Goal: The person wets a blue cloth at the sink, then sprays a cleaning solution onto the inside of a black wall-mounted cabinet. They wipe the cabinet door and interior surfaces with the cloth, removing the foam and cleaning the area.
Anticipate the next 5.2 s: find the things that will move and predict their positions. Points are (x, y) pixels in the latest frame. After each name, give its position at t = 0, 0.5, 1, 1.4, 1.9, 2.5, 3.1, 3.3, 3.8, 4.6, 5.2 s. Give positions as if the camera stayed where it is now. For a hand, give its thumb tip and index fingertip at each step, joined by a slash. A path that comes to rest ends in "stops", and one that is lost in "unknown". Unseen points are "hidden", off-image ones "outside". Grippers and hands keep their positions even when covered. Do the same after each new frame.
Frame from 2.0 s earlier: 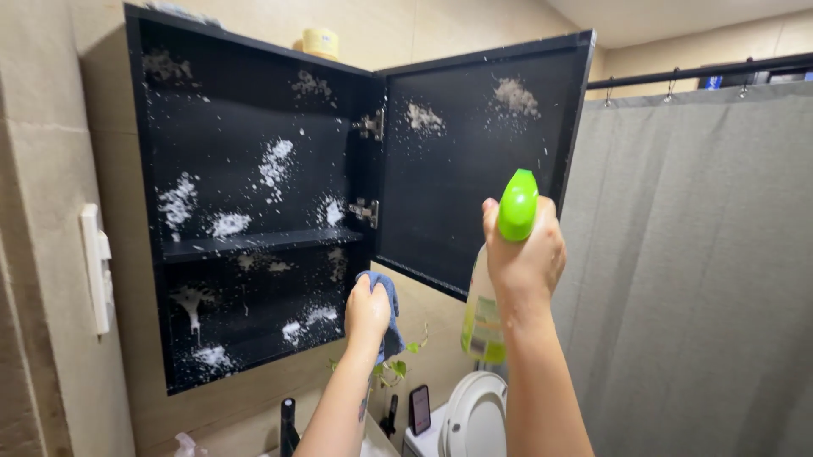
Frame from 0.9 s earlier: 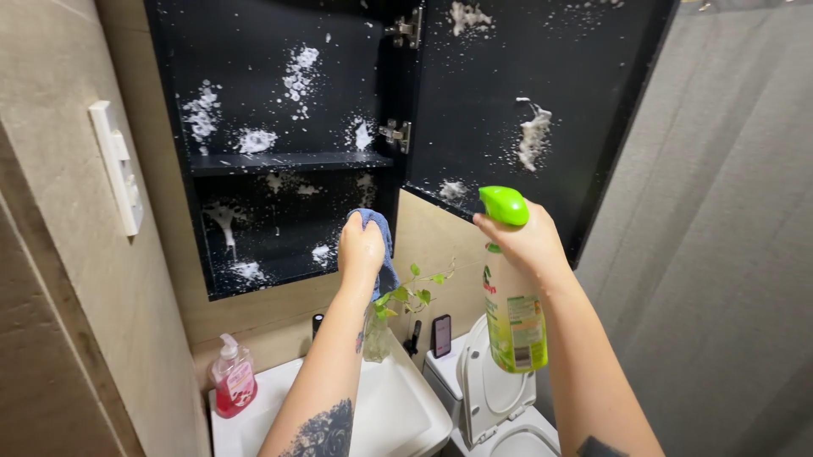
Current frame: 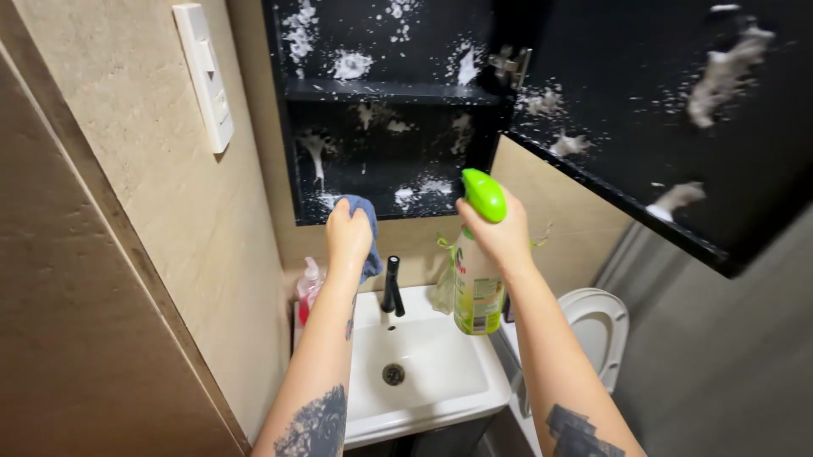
spray bottle with green trigger head: (479, 263) (439, 274) (415, 259) (366, 277) (357, 264) (358, 244) stops
blue cloth: (368, 234) (342, 277) (330, 313) (308, 338) (322, 345) (348, 317) (445, 257) (477, 229) (529, 174) (696, 117) outside
left hand: (357, 210)/(362, 205) (335, 260)/(333, 259) (326, 300)/(320, 297) (308, 338)/(306, 338) (315, 325)/(310, 325) (345, 292)/(344, 288) (426, 215)/(427, 220) (432, 191)/(450, 195) (499, 155)/(534, 145) (747, 132)/(725, 91) outside
right hand: (460, 204)/(469, 191) (420, 253)/(430, 245) (377, 295)/(386, 285) (313, 310)/(334, 304) (333, 290)/(351, 283) (364, 296)/(379, 275) (494, 234)/(454, 229) (511, 200)/(494, 192) (566, 139)/(596, 111) outside outside

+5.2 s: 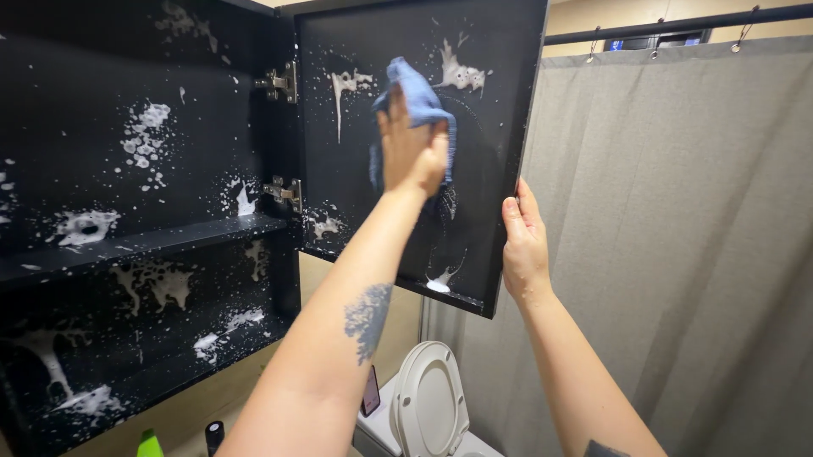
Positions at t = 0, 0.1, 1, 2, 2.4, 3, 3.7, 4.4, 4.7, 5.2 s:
blue cloth: (418, 108) (400, 123) (410, 91) (487, 35) (451, 27) (350, 52) (327, 69) (332, 213) (369, 198) (335, 154)
left hand: (446, 119)/(426, 93) (426, 138)/(417, 120) (435, 109)/(423, 85) (502, 81)/(512, 31) (478, 62)/(479, 9) (368, 59)/(354, 39) (338, 72)/(333, 65) (349, 211)/(345, 207) (395, 208)/(378, 183) (360, 155)/(350, 143)
right hand: (509, 199)/(509, 173) (510, 198)/(508, 170) (511, 198)/(509, 171) (507, 197)/(504, 171) (503, 197)/(500, 170) (510, 186)/(503, 158) (414, 24)/outside (407, 109)/(413, 87) (418, 111)/(423, 87) (464, 106)/(468, 71)

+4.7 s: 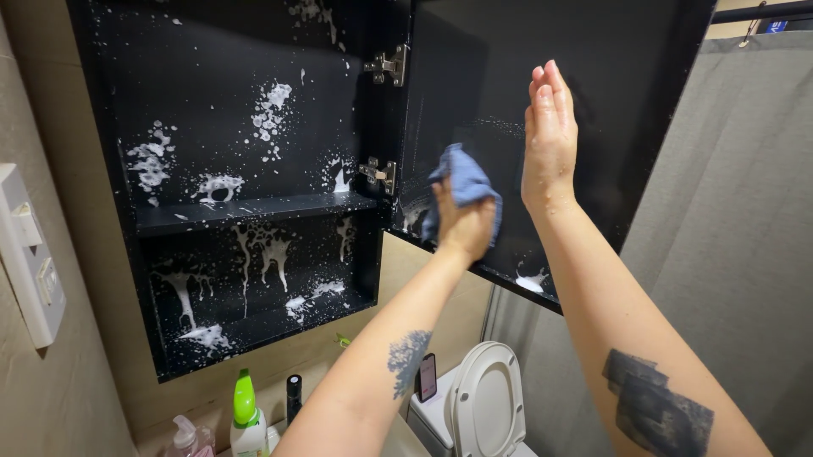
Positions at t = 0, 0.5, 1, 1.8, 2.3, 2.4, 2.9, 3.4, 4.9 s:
blue cloth: (465, 182) (435, 134) (533, 137) (566, 125) (430, 147) (420, 161) (409, 225) (426, 248) (405, 232)
left hand: (491, 194)/(476, 168) (461, 137)/(451, 125) (552, 170)/(539, 127) (599, 171)/(586, 125) (450, 146)/(443, 141) (439, 165)/(434, 166) (405, 229)/(404, 222) (421, 248)/(416, 245) (406, 227)/(405, 224)
right hand: (546, 87)/(549, 64) (608, 81)/(615, 43) (675, 75)/(674, 27) (699, 68)/(693, 19) (662, 88)/(655, 45) (645, 93)/(637, 51) (603, 101)/(591, 58) (528, 178)/(525, 153) (421, 222)/(419, 216)

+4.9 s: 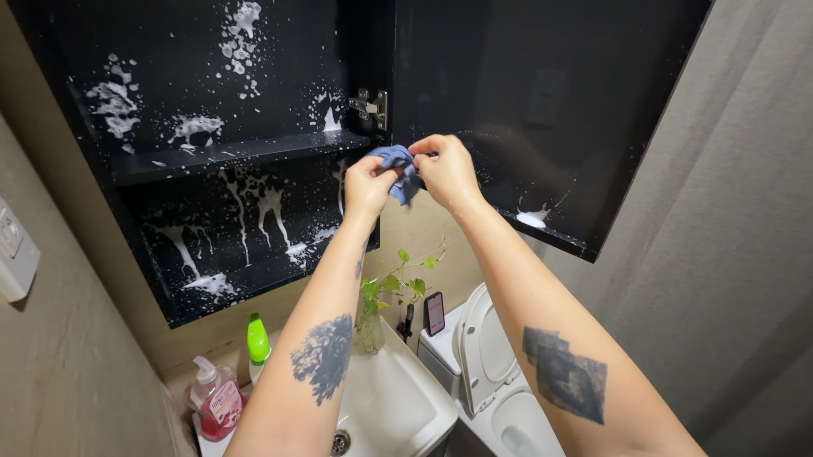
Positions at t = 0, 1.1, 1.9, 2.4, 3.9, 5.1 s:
blue cloth: (399, 170) (391, 159) (422, 168) (429, 168) (539, 209) (581, 231)
left hand: (401, 165)/(400, 162) (385, 172)/(394, 166) (415, 178)/(422, 171) (418, 179)/(428, 177) (520, 223)/(535, 220) (556, 242)/(568, 238)
right hand: (416, 158)/(413, 151) (451, 193)/(442, 188) (460, 190)/(448, 185) (512, 203)/(500, 195) (629, 196)/(611, 183) (644, 206)/(632, 197)

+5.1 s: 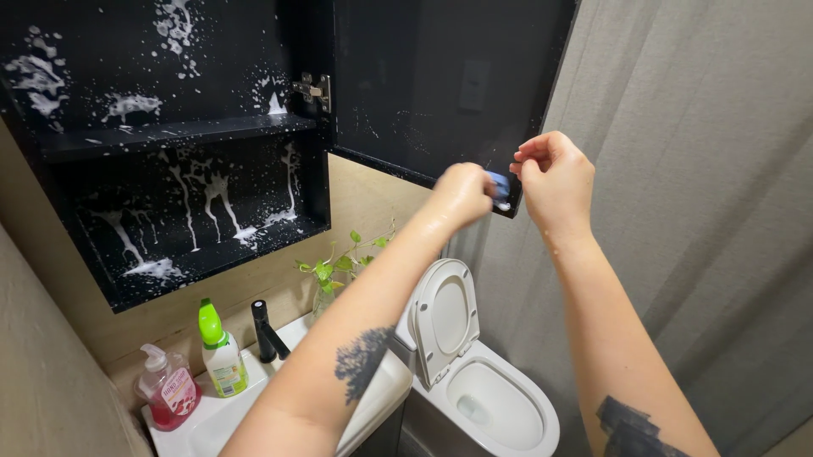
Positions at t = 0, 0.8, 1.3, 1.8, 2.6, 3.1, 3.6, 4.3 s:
blue cloth: (498, 188) (489, 217) (512, 221) (483, 208) (407, 184) (390, 174) (315, 140) (310, 102)
left hand: (479, 198)/(489, 195) (481, 212)/(480, 206) (502, 214)/(502, 209) (482, 205)/(481, 199) (402, 180)/(402, 176) (386, 172)/(386, 168) (318, 147)/(316, 144) (318, 114)/(317, 111)
right hand: (534, 157)/(525, 151) (521, 158)/(531, 153) (520, 159)/(528, 157) (521, 160)/(536, 148) (450, 199)/(447, 189) (450, 182)/(445, 178) (426, 176)/(422, 177) (403, 170)/(403, 171)

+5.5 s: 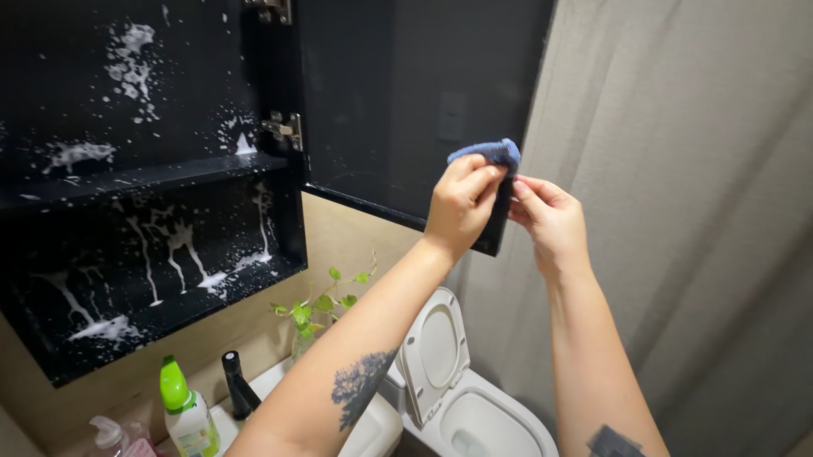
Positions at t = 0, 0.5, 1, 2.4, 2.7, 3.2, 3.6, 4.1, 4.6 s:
blue cloth: (489, 155) (499, 204) (494, 235) (520, 138) (537, 36) (535, 44) outside outside outside
left hand: (499, 177)/(500, 169) (497, 229)/(505, 224) (491, 261)/(500, 254) (518, 164)/(525, 156) (527, 64)/(542, 60) (522, 78)/(538, 73) (544, 10)/(558, 2) outside outside
right hand: (521, 184)/(512, 180) (520, 183)/(513, 176) (517, 186)/(510, 179) (522, 184)/(514, 178) (521, 181)/(510, 176) (535, 141)/(528, 128) (551, 63)/(550, 42) (535, 66)/(544, 45) (533, 69)/(543, 50)

